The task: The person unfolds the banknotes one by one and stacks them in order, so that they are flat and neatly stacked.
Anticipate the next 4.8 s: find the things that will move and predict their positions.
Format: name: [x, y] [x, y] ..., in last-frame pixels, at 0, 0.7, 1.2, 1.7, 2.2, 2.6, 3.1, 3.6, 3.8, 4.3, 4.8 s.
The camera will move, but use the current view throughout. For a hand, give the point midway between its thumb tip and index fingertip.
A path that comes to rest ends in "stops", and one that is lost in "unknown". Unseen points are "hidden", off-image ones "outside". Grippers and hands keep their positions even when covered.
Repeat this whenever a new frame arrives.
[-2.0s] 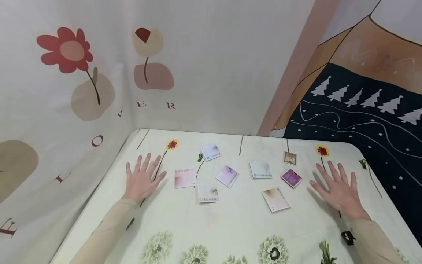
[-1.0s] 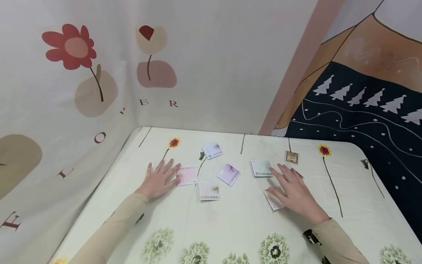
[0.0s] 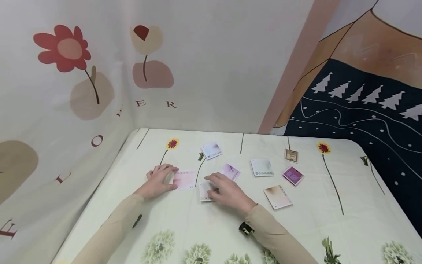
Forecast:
pink 100 banknote: [185, 180] [184, 181] [184, 179] [187, 173] [195, 173] [206, 176] [219, 175] [230, 173] [234, 175] [240, 177] [243, 176]
left hand: [171, 179] [173, 177] [173, 171] [175, 165] [183, 164] [193, 167] [206, 166] [217, 170] [222, 174] [228, 177] [236, 175]
right hand: [200, 185] [187, 179] [188, 174] [192, 169] [201, 169] [210, 171] [223, 172] [234, 169] [237, 170] stops

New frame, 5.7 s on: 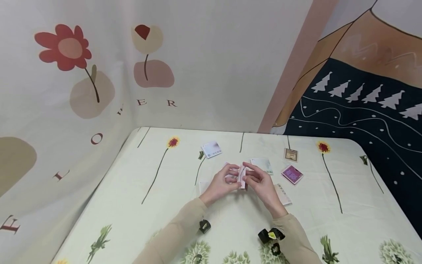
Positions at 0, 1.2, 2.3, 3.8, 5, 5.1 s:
pink 100 banknote: [242, 177] [242, 180] [244, 180] [242, 198] [241, 213] [241, 213]
left hand: [235, 176] [225, 177] [218, 177] [215, 194] [214, 211] [214, 211]
right hand: [238, 171] [248, 174] [258, 177] [255, 192] [253, 208] [253, 209]

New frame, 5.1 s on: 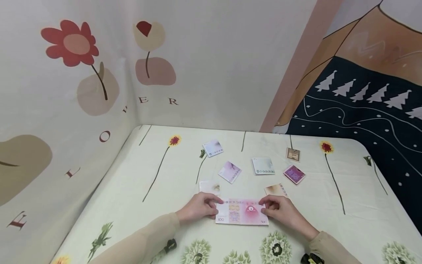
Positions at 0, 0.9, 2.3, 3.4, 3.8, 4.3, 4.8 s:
left hand: [215, 209] [214, 209] [200, 191] [205, 173] [214, 168] [230, 164] [241, 165]
right hand: [255, 208] [255, 211] [269, 191] [269, 169] [267, 164] [266, 159] [266, 161]

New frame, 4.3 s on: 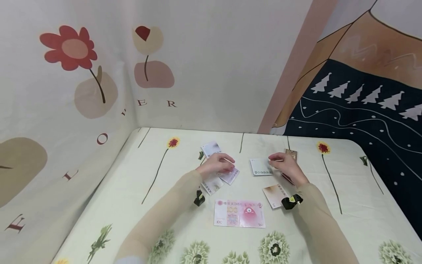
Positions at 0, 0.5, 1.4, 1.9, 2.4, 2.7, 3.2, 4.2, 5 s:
green 50 banknote: [261, 167] [261, 167] [260, 167] [258, 166] [258, 164] [256, 166] [249, 172] [241, 178] [238, 183]
left hand: [228, 165] [239, 166] [246, 164] [244, 164] [243, 163] [240, 166] [234, 169] [228, 173] [231, 179]
right hand: [264, 160] [263, 162] [263, 163] [262, 162] [261, 159] [259, 161] [253, 169] [239, 176] [233, 182]

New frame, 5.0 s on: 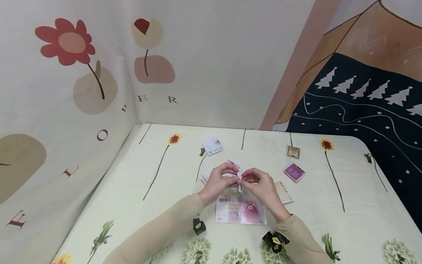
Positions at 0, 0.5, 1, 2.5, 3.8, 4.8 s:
green 50 banknote: [240, 180] [240, 181] [239, 182] [243, 180] [239, 194] [238, 184]
left hand: [233, 176] [230, 176] [220, 177] [215, 180] [231, 179] [227, 169]
right hand: [235, 180] [239, 179] [246, 177] [259, 175] [248, 175] [251, 169]

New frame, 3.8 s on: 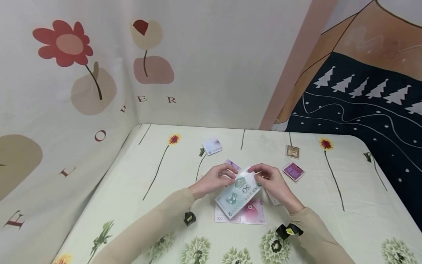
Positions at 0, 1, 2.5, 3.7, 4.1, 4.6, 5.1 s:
green 50 banknote: [238, 194] [237, 184] [232, 172] [241, 176] [242, 182] [240, 193] [241, 203]
left hand: [231, 178] [226, 169] [213, 156] [215, 171] [214, 177] [213, 189] [214, 200]
right hand: [247, 174] [250, 168] [243, 184] [256, 176] [258, 180] [255, 189] [255, 198]

